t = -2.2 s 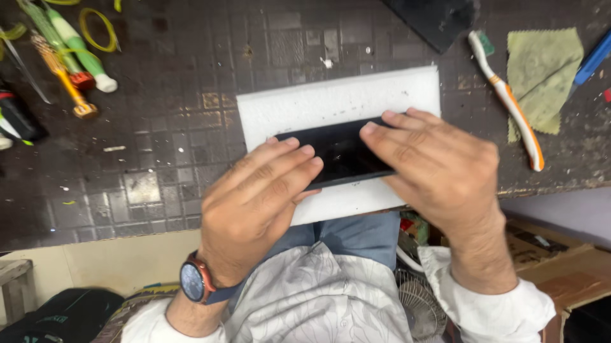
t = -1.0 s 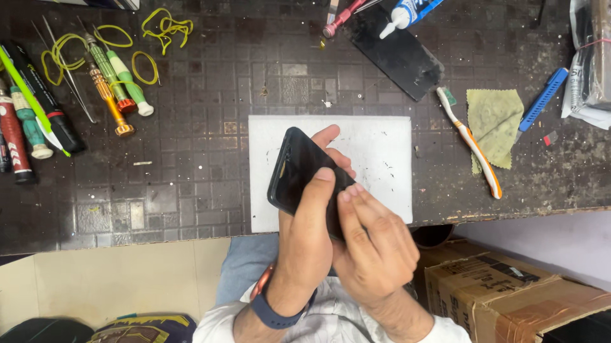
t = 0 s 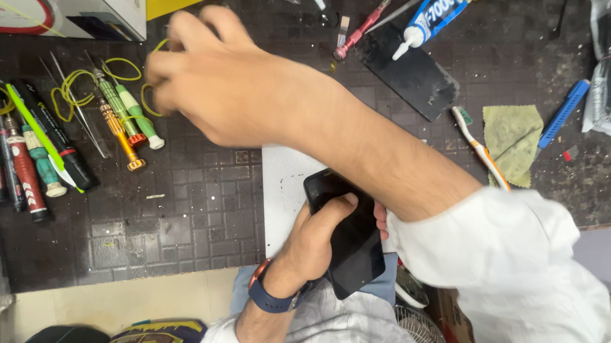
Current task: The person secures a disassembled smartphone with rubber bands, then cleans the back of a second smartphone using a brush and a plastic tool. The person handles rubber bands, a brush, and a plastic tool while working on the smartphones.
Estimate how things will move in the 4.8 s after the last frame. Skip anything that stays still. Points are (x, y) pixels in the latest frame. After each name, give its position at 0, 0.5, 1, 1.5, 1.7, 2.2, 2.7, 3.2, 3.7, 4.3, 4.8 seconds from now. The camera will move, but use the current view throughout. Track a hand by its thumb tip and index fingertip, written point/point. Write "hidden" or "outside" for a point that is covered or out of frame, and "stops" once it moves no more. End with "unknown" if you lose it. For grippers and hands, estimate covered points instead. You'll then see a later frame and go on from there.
black smartphone with exposed battery: (347, 232) (349, 239) (348, 243) (349, 248) (348, 247) (345, 237) (346, 244) (349, 230) (354, 238) (357, 233) (332, 218)
yellow rubber band: hidden hidden hidden hidden hidden hidden hidden hidden hidden (380, 187) (301, 224)
light green screwdriver with white cap: (138, 116) (138, 116) (138, 116) (138, 101) (138, 95) (138, 80) (167, 79) (194, 79) stops
left hand: (349, 200)/(376, 212) (355, 214)/(379, 205) (350, 215)/(376, 196) (350, 216)/(372, 207) (350, 221)/(371, 212) (345, 212)/(357, 212) (346, 212)/(364, 208) (355, 203)/(358, 148) (364, 218)/(372, 159) (365, 217)/(373, 200) (279, 184)/(348, 190)
right hand: (197, 115)/(173, 114) (182, 101)/(137, 79) (131, 127)/(127, 106) (120, 102)/(101, 71) (104, 71)/(109, 60) (137, 93)/(117, 51) (144, 93)/(109, 69) (383, 110)/(384, 108) (375, 153)/(375, 170) (452, 230)/(429, 238) (328, 327)/(330, 311)

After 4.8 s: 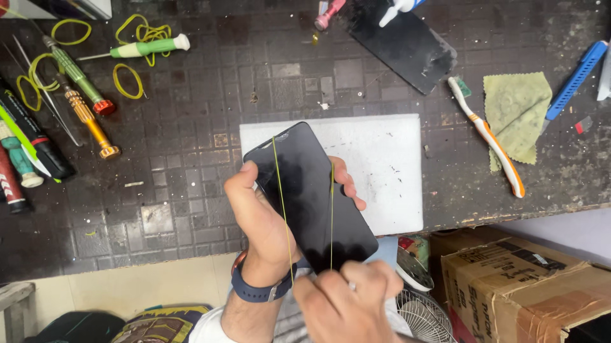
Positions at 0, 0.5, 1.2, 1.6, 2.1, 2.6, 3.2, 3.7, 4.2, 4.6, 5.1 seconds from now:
black smartphone with exposed battery: (310, 198) (323, 196) (332, 217) (326, 229) (322, 220) (320, 210) (315, 207) (312, 206) (315, 208) (324, 212) (408, 230)
yellow rubber band: (284, 205) (302, 199) (388, 232) (380, 230) (405, 217) (355, 250) (325, 249) (326, 240) (325, 240) (334, 234) (428, 231)
left hand: (252, 164)/(327, 168) (254, 155)/(343, 160) (303, 173)/(284, 173) (304, 203)/(364, 152) (311, 208)/(351, 149) (314, 200)/(335, 139) (301, 192)/(321, 135) (295, 191)/(318, 132) (288, 180)/(313, 119) (287, 171)/(313, 127) (351, 182)/(364, 206)
right hand: (313, 308)/(314, 293) (330, 268)/(325, 258) (372, 279)/(399, 263) (369, 284)/(382, 253) (497, 246)/(443, 257) (363, 326)/(378, 316) (303, 332)/(317, 295) (306, 335)/(322, 288) (332, 321)/(339, 327) (349, 286)/(339, 295) (476, 229)/(509, 221)

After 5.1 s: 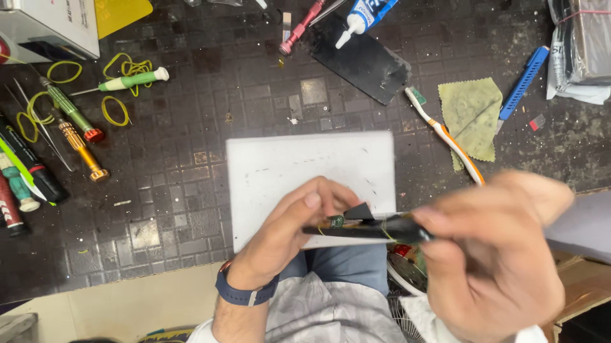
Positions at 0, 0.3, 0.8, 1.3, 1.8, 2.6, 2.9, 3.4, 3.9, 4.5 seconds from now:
black smartphone with exposed battery: (368, 229) (342, 209) (295, 194) (304, 198) (310, 195) (314, 201) (308, 239) (314, 248) (316, 191) (309, 192)
yellow rubber band: (386, 229) (335, 232) (300, 206) (308, 213) (311, 206) (313, 202) (314, 201) (315, 201) (316, 200) (310, 203)
yellow rubber band: (117, 65) (117, 65) (117, 65) (117, 65) (117, 65) (117, 65) (112, 64) (111, 60) (235, 15) (334, 110)
white foam pad: (311, 189) (311, 189) (318, 193) (312, 192) (306, 186) (297, 185) stops
left hand: (317, 189)/(336, 212) (296, 202)/(350, 188) (245, 170)/(341, 162) (255, 169)/(335, 165) (263, 158)/(337, 163) (282, 149)/(347, 163) (293, 163)/(326, 151) (292, 164)/(324, 150) (277, 149)/(351, 165) (269, 153)/(341, 163)
right hand: (421, 222)/(444, 211) (330, 166)/(341, 120) (363, 184)/(393, 146) (355, 177)/(371, 133) (352, 164)/(362, 122) (152, 84)/(131, 70) (139, 63)/(110, 43) (123, 37)/(111, 23) (265, 9)/(277, 17) (346, 113)/(348, 101)

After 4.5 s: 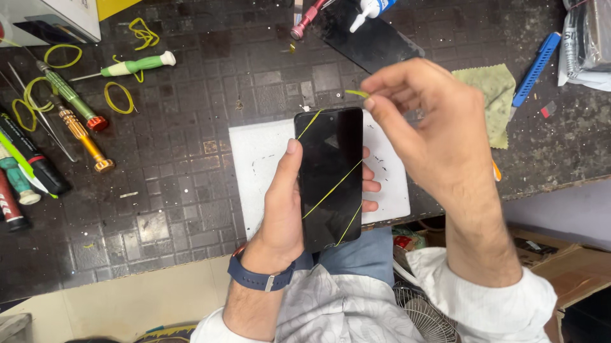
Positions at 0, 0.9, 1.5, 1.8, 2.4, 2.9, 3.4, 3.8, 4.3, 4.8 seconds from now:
black smartphone with exposed battery: (330, 179) (316, 174) (312, 181) (314, 183) (322, 199) (320, 200) (307, 189) (305, 192) (302, 194) (320, 211)
yellow rubber band: (332, 191) (326, 188) (319, 194) (321, 194) (317, 208) (319, 216) (314, 201) (312, 202) (304, 202) (316, 226)
yellow rubber band: (358, 93) (321, 173) (322, 197) (400, 137) (287, 115) (288, 163) (331, 168) (371, 187) (324, 171) (324, 192)
left hand: (290, 139)/(362, 149) (270, 143)/(348, 149) (263, 150)/(346, 150) (270, 148)/(352, 151) (280, 152)/(348, 170) (266, 158)/(315, 143) (238, 147)/(331, 150) (232, 149)/(330, 156) (223, 157)/(313, 152) (265, 157)/(301, 151)
right hand: (371, 96)/(373, 83) (299, 253)/(299, 238) (306, 308)/(302, 300) (397, 165)/(400, 156) (301, 140)/(297, 127) (299, 153)/(296, 140) (413, 226)/(416, 210) (585, 275)/(558, 264) (388, 273)/(407, 231) (336, 253)/(366, 245)

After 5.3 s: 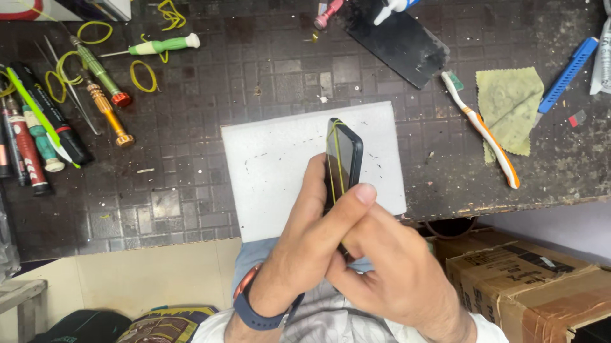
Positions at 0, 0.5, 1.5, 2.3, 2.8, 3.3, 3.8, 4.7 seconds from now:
black smartphone with exposed battery: (343, 176) (295, 195) (325, 225) (375, 248) (377, 235) (314, 242) (295, 245) (271, 228)
yellow rubber band: (314, 202) (304, 183) (333, 202) (390, 229) (386, 230) (346, 244) (291, 263) (270, 246)
yellow rubber band: (337, 162) (356, 239) (337, 273) (352, 295) (341, 311) (362, 290) (293, 205) (258, 195)
left hand: (362, 191)/(350, 180) (277, 155)/(317, 166) (276, 169)/(380, 189) (354, 202)/(377, 192) (412, 242)/(392, 203) (320, 193)/(338, 191) (241, 197)/(314, 201) (206, 197)/(292, 178)
right hand: (335, 250)/(352, 241) outside (337, 323)/(382, 293) (362, 314)/(381, 313) (348, 321)/(363, 326) (403, 319)/(407, 319) (370, 335)/(375, 334) (361, 299)/(355, 295)

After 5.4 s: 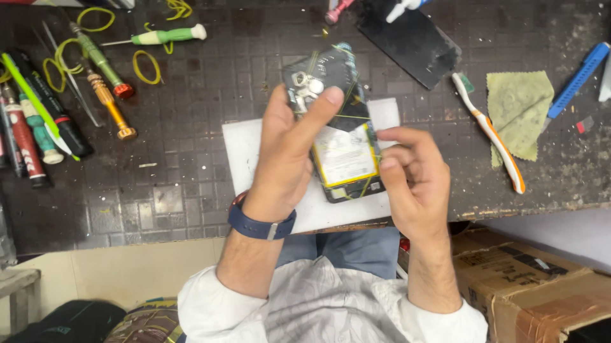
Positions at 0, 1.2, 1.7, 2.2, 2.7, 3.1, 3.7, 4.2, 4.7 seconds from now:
black smartphone with exposed battery: (334, 126) (375, 129) (373, 128) (358, 118) (356, 116) (354, 114) (354, 116) (397, 124) (440, 121)
yellow rubber band: (346, 100) (376, 147) (372, 143) (361, 135) (364, 130) (362, 130) (362, 132) (400, 144) hidden
yellow rubber band: (348, 116) (374, 124) (372, 119) (356, 101) (353, 101) (352, 101) (350, 103) (397, 110) hidden
white foam pad: (313, 167) (313, 167) (313, 167) (313, 167) (313, 167) (313, 167) (313, 167) (313, 167) (319, 145)
left hand: (330, 91)/(325, 74) (334, 123)/(341, 76) (344, 130)/(346, 92) (325, 115)/(314, 76) outside/(400, 341) (344, 326)/(353, 302) (311, 276)/(313, 260) (279, 253)/(280, 240) (321, 169)/(311, 123)
right hand: (382, 159)/(382, 135) (376, 170)/(418, 143) (333, 184)/(405, 103) (333, 176)/(405, 105) (340, 174)/(398, 115) (340, 175)/(397, 114) (338, 176)/(401, 112) (363, 185)/(433, 124) (443, 198)/(442, 111)

